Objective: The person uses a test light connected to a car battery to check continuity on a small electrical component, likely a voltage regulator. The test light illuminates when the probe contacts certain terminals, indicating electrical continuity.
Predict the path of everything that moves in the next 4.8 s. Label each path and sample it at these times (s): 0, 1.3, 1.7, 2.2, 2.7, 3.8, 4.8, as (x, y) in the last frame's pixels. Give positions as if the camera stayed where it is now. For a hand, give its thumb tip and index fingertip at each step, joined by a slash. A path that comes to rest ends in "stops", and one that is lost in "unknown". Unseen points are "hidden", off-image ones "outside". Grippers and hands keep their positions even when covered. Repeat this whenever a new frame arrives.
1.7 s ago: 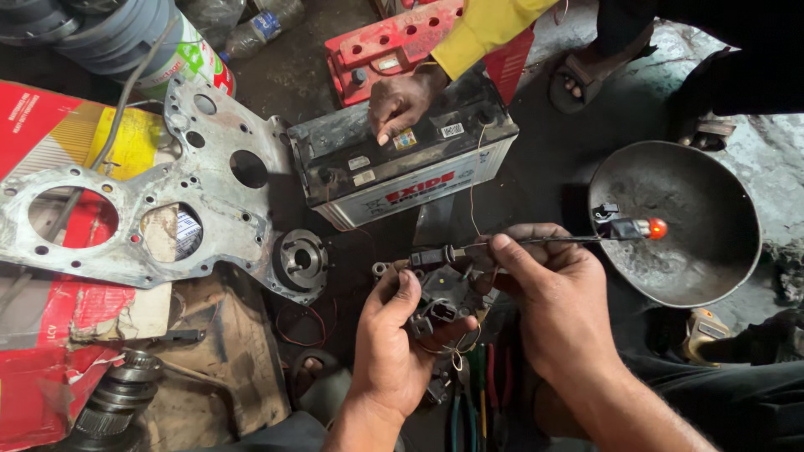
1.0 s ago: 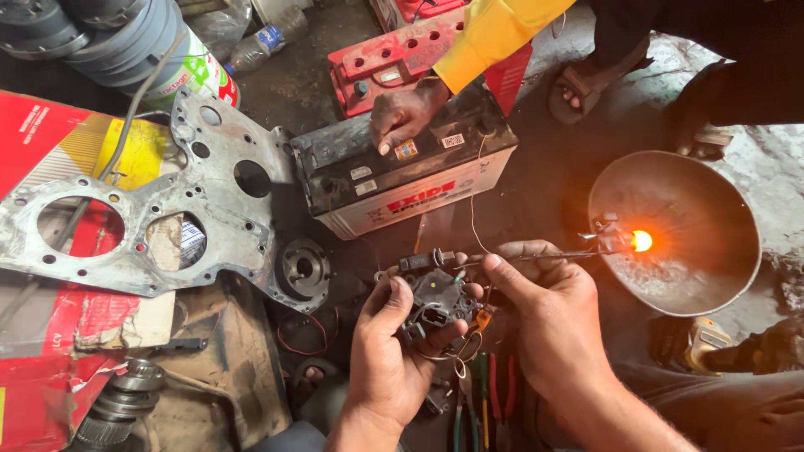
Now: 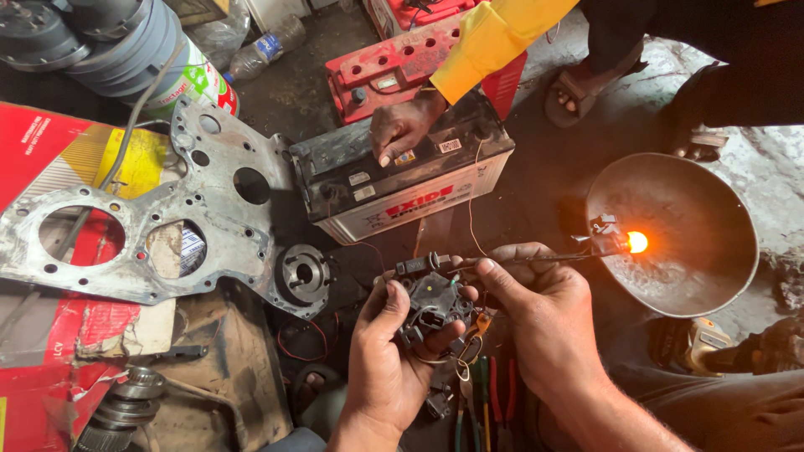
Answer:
black and grey voltage regulator: (431, 305) (406, 323) (453, 269) (435, 252) (462, 246) (412, 259) (407, 261)
test light with amber bulb and wire probe: (575, 256) (529, 278) (570, 224) (570, 202) (610, 214) (550, 258) (528, 253)
left hand: (393, 278)/(429, 266) (393, 326)/(381, 312) (460, 297)/(453, 292) (445, 265)/(440, 272) (474, 262)/(472, 256) (431, 281)/(404, 287) (426, 281)/(401, 292)
right hand: (487, 261)/(483, 260) (445, 278)/(444, 275) (502, 241)/(502, 239) (523, 224)/(513, 214) (553, 241)/(545, 230) (485, 272)/(478, 262) (472, 271)/(469, 269)

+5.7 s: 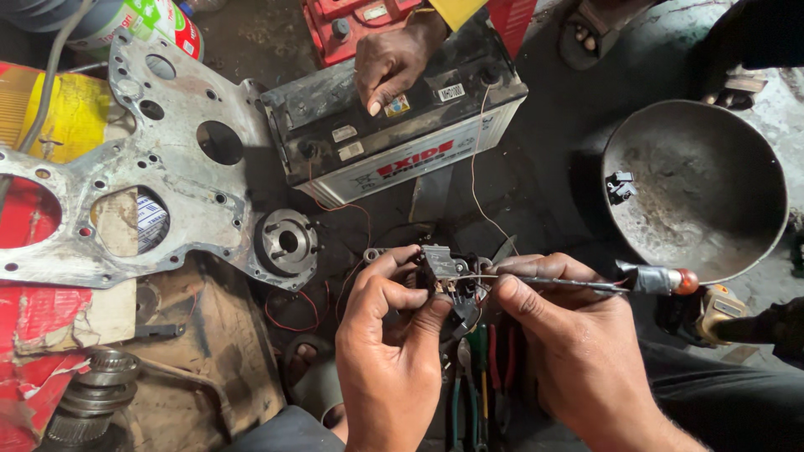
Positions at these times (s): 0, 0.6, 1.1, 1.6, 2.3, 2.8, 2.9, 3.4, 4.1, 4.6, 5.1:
black and grey voltage regulator: (442, 276) (443, 279) (454, 280) (457, 295) (442, 297) (449, 298) (450, 297) (453, 294) (458, 291) stops
test light with amber bulb and wire probe: (603, 286) (621, 337) (638, 323) (632, 319) (611, 300) (613, 295) (615, 296) (609, 289) (615, 285) stops
left hand: (446, 297)/(423, 300) (449, 296)/(427, 304) (467, 297)/(445, 304) (468, 301)/(457, 314) (456, 304)/(445, 312) (467, 306)/(450, 313) (467, 307)/(450, 316) (470, 304)/(450, 311) (475, 301)/(456, 308) stops
right hand: (510, 284)/(505, 275) (495, 295)/(499, 292) (517, 284)/(533, 301) (505, 293)/(515, 297) (501, 289)/(530, 305) (501, 286)/(525, 300) (502, 286)/(525, 300) (507, 283)/(531, 286) (512, 275)/(538, 282) stops

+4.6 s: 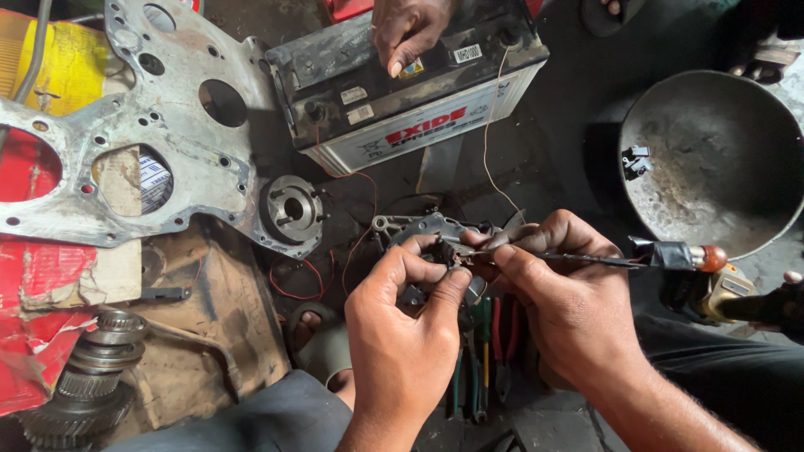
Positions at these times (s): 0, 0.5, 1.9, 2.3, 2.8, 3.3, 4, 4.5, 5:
black and grey voltage regulator: (450, 262) (450, 261) (456, 261) (458, 263) (463, 262) (471, 264) (475, 261) (475, 260) (467, 256)
test light with amber bulb and wire probe: (613, 261) (611, 260) (612, 272) (615, 276) (634, 276) (659, 269) (659, 247) (655, 252) (633, 260)
left hand: (465, 274)/(445, 280) (468, 273)/(448, 280) (471, 273)/(455, 284) (467, 272)/(453, 288) (477, 273)/(462, 281) (487, 277)/(467, 284) (490, 276)/(470, 285) (490, 278)/(471, 284) (478, 272)/(463, 280)
right hand: (506, 250)/(532, 258) (505, 247)/(530, 255) (508, 253)/(523, 261) (512, 259)/(525, 266) (524, 257)/(549, 272) (524, 258)/(542, 270) (546, 240)/(570, 245) (539, 247)/(566, 252) (531, 253)/(543, 257)

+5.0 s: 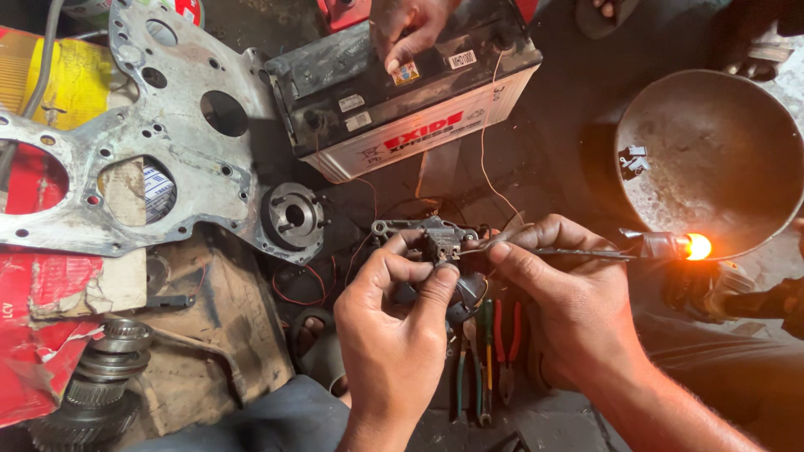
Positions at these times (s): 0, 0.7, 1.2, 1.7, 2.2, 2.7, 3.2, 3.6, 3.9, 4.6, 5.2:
test light with amber bulb and wire probe: (603, 254) (605, 251) (619, 256) (627, 270) (625, 271) (630, 267) (632, 265) (633, 262) (636, 262) (640, 258) (641, 252)

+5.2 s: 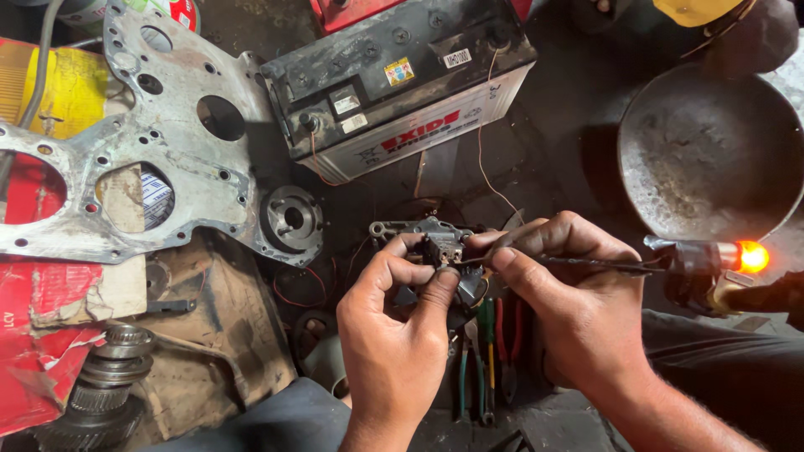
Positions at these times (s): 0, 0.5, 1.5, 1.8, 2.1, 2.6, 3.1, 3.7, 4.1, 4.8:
black and grey voltage regulator: (441, 256) (440, 255) (437, 252) (439, 251) (439, 251) (441, 252) (441, 243) (463, 258) (471, 261) (478, 266)
test light with amber bulb and wire probe: (631, 266) (630, 266) (620, 256) (623, 258) (624, 258) (622, 261) (626, 240) (631, 243) (641, 267) (641, 267)
left hand: (453, 273)/(436, 281) (452, 271)/(434, 278) (449, 269)/(432, 276) (449, 269)/(434, 278) (451, 267)/(434, 277) (454, 268)/(434, 278) (449, 270)/(422, 281) (489, 284)/(446, 301) (496, 291)/(454, 307) (509, 299)/(460, 311)
right hand: (502, 251)/(514, 266) (501, 251)/(516, 266) (494, 248)/(512, 265) (495, 249)/(510, 263) (497, 249)/(512, 266) (491, 254)/(502, 265) (525, 239)/(536, 247) (526, 243)/(539, 249) (500, 254)/(512, 260) (499, 253)/(511, 259)

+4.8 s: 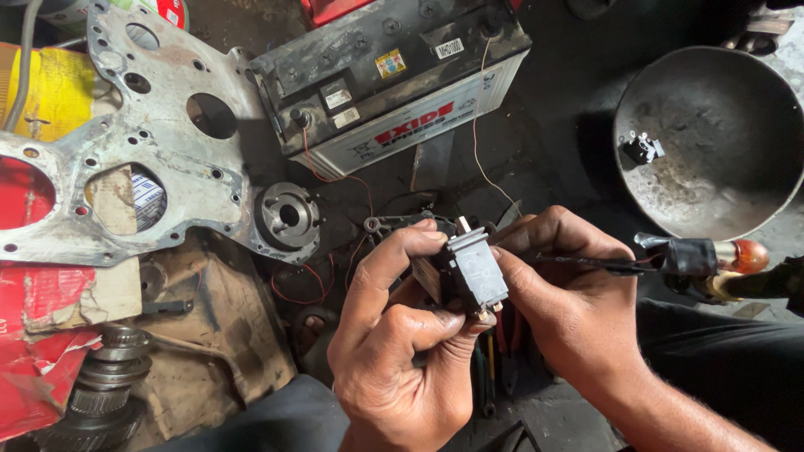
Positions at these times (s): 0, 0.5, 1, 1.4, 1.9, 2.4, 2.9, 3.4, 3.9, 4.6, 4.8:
black and grey voltage regulator: (466, 271) (462, 270) (458, 263) (427, 243) (433, 244) (433, 244) (431, 241) (438, 243) (446, 244) (447, 245) (436, 240)
test light with amber bulb and wire probe: (634, 266) (632, 266) (624, 234) (606, 231) (592, 229) (590, 229) (598, 233) (595, 226) (596, 219) stops
left hand: (498, 305)/(449, 318) (491, 298)/(446, 316) (484, 291)/(440, 312) (445, 264)/(411, 281) (454, 267)/(419, 285) (454, 267)/(419, 285) (450, 265)/(418, 279) (462, 268)/(426, 286) (466, 274)/(430, 294) (468, 274)/(432, 293) (455, 267)/(423, 285)
right hand: (491, 254)/(503, 260) (489, 254)/(503, 260) (528, 230)/(538, 240) (524, 232)/(530, 243) (506, 238)/(511, 243) (505, 241)/(511, 251) (516, 246)/(518, 257) (509, 242)/(514, 249) (520, 242)/(522, 250) (516, 241)/(518, 249) (522, 237)/(523, 248)

